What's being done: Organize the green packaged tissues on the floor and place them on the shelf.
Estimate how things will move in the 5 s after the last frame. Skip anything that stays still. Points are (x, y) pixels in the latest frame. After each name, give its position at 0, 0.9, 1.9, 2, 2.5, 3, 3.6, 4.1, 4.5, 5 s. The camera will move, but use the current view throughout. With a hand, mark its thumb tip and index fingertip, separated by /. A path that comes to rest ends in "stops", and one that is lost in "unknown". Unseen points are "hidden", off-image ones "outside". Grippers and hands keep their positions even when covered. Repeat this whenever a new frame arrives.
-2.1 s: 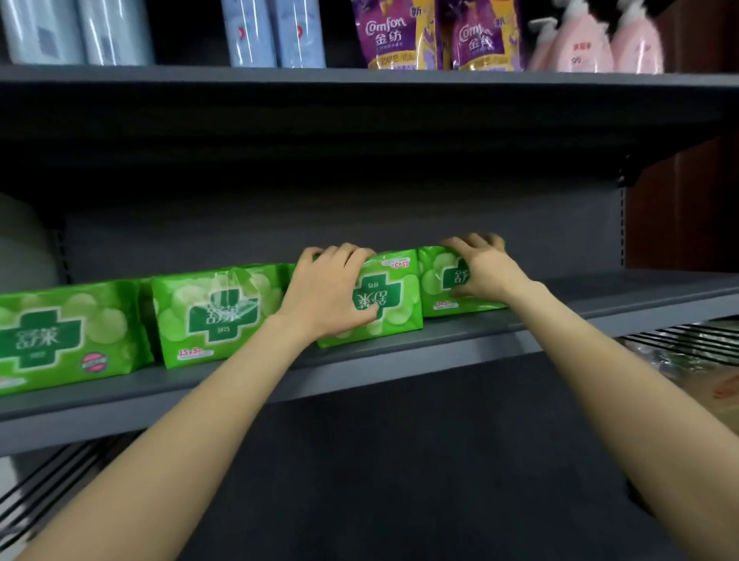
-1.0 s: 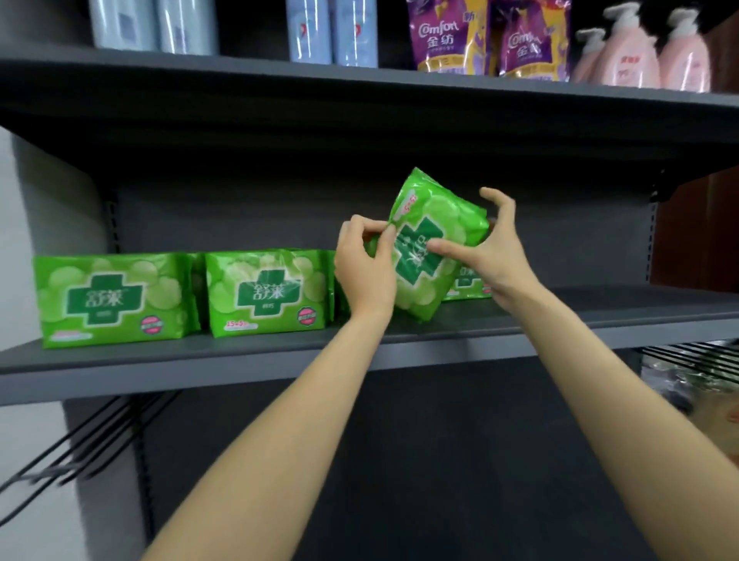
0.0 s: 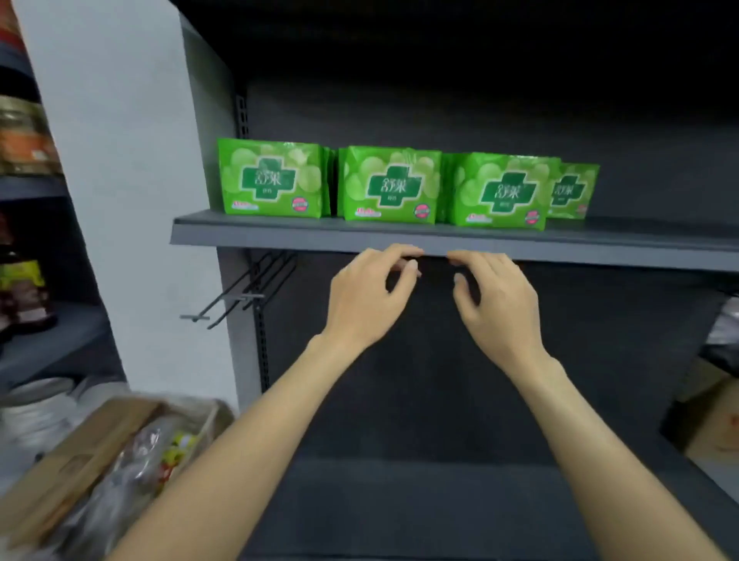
green tissue pack: hidden outside outside outside outside outside (544, 409) (658, 233) (702, 172) (646, 186)
green tissue pack: hidden outside outside outside outside outside (703, 423) (653, 184) hidden hidden
left hand: (413, 263)/(422, 251) outside outside outside outside outside/(286, 550) (518, 443)/(514, 358) (614, 266)/(583, 178) (652, 181)/(613, 117) (607, 190)/(578, 151)
right hand: (463, 275)/(453, 253) outside outside outside outside outside/(418, 540) outside (679, 174)/(715, 147) (695, 158)/(663, 161) (660, 200)/(655, 152)

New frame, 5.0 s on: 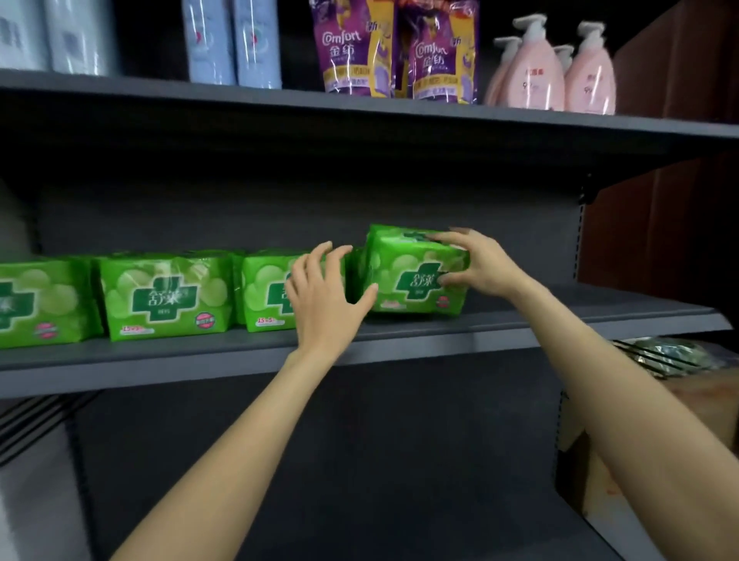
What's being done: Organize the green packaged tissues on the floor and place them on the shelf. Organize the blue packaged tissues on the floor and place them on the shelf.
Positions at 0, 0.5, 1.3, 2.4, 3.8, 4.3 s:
green tissue pack: (416, 272) (392, 280) (411, 297) hidden hidden hidden
left hand: (375, 281)/(345, 245) (351, 307)/(337, 271) (374, 382)/(374, 371) outside outside outside
right hand: (440, 281)/(427, 238) (383, 296)/(402, 247) (432, 385)/(424, 374) outside outside outside

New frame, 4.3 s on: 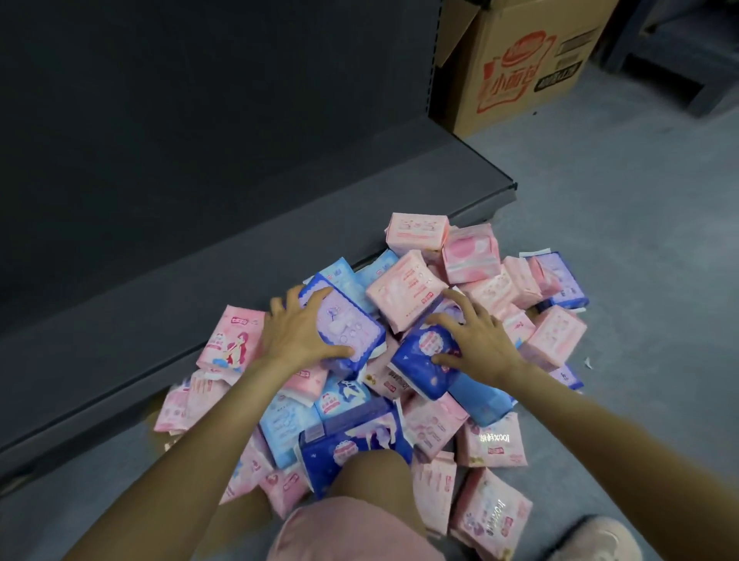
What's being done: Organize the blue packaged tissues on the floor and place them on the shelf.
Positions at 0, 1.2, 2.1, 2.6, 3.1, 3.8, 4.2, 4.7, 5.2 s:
light blue tissue pack: (341, 281) (349, 303) (337, 250) (336, 236) (407, 164) (416, 172) (392, 133) (382, 123) (382, 124)
light blue tissue pack: (379, 270) (379, 285) (394, 277) (401, 224) (451, 177) (452, 169) (430, 130) (417, 110) (424, 104)
dark blue and purple tissue pack: (343, 325) (372, 370) stops
dark blue and purple tissue pack: (430, 352) (472, 414) hidden hidden hidden hidden hidden hidden hidden
left hand: (354, 350)/(325, 284) (365, 316)/(325, 289) (354, 262)/(314, 231) (352, 257)/(315, 218) (418, 185)/(401, 151) (432, 173)/(398, 155) (401, 143)/(369, 110) (385, 134)/(359, 103) (380, 140)/(347, 115)
right hand: (430, 357)/(427, 313) (385, 300)/(369, 255) (418, 273)/(416, 261) (416, 221)/(410, 175) (475, 189)/(463, 164) (458, 166)/(469, 135) (439, 138)/(435, 104) (440, 104)/(426, 81) (427, 117)/(430, 81)

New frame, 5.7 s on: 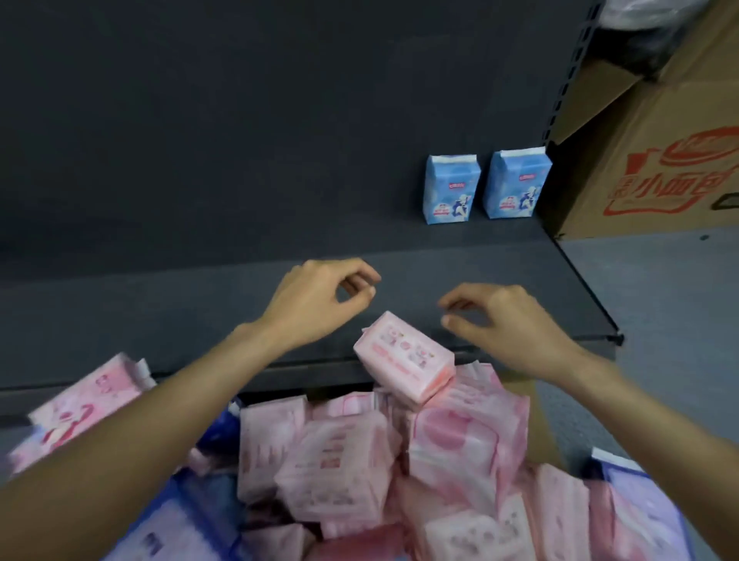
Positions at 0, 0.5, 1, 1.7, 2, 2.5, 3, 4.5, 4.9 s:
light blue tissue pack: hidden hidden outside outside outside (476, 504) (515, 267) (457, 206) (457, 206)
left hand: (369, 288)/(378, 281) (261, 464)/(283, 407) outside/(390, 542) outside outside (435, 487)/(465, 403) (452, 339)/(437, 312) (254, 516)/(248, 473) outside
right hand: (441, 319)/(437, 308) (291, 501)/(283, 427) outside outside outside outside/(504, 437) (523, 274)/(562, 224) (340, 517)/(343, 463) outside

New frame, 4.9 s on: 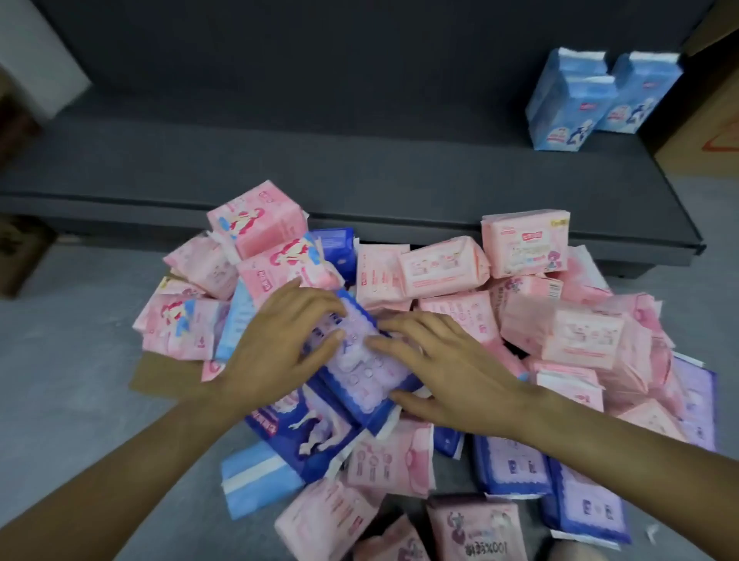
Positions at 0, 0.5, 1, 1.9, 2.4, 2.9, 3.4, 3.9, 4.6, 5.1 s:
light blue tissue pack: (259, 479) (282, 466) (184, 419) (149, 283) (472, 112) (540, 165) (555, 158) (563, 147) (560, 149) (579, 137)
light blue tissue pack: (237, 322) (255, 339) (274, 342) (304, 215) (595, 129) (617, 184) (642, 194) (663, 152) (636, 115) (656, 101)
left hand: (343, 329)/(344, 314) (267, 554)/(264, 453) (168, 451)/(151, 400) (110, 320)/(74, 250) (501, 119)/(477, 55) (519, 173)/(563, 139) (577, 158)/(584, 111) (579, 141)/(594, 93) (573, 136)/(592, 91) (596, 126)/(602, 86)
right hand: (390, 396)/(368, 343) (236, 327)/(220, 326) (259, 327)/(214, 326) (265, 250)/(285, 164) (606, 140)/(655, 77) (664, 201)/(641, 161) (643, 213)/(644, 138) (682, 111)/(696, 145) (659, 83)/(669, 102) (655, 135)/(665, 109)

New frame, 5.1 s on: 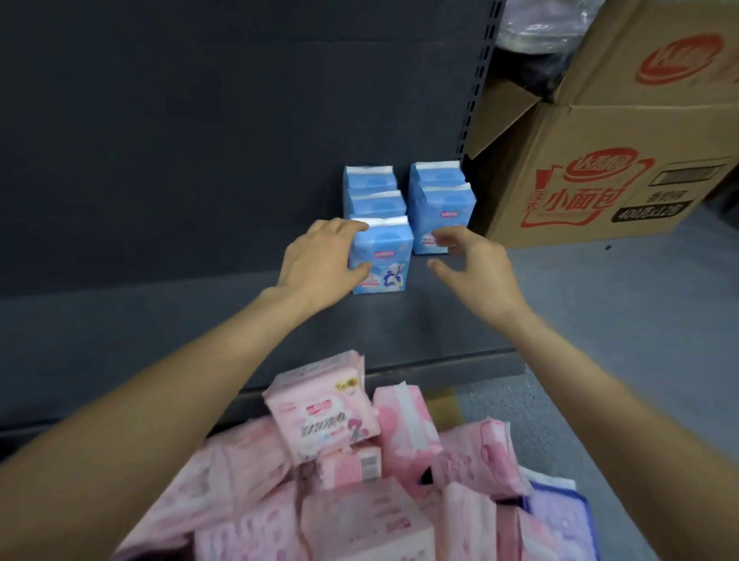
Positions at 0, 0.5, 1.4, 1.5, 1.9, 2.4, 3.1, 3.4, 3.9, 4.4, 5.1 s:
light blue tissue pack: outside outside outside outside outside (289, 412) (444, 255) (445, 247) (450, 255) (450, 255) hidden
left hand: (370, 259)/(366, 215) outside outside outside outside (137, 430)/(148, 344) (368, 269)/(375, 229) (371, 268)/(376, 224) (313, 394)/(318, 344) outside outside
right hand: (432, 260)/(435, 231) outside/(28, 559) outside outside outside (294, 476)/(278, 333) (457, 257)/(447, 212) (442, 252)/(461, 213) (388, 499)/(361, 411) outside outside

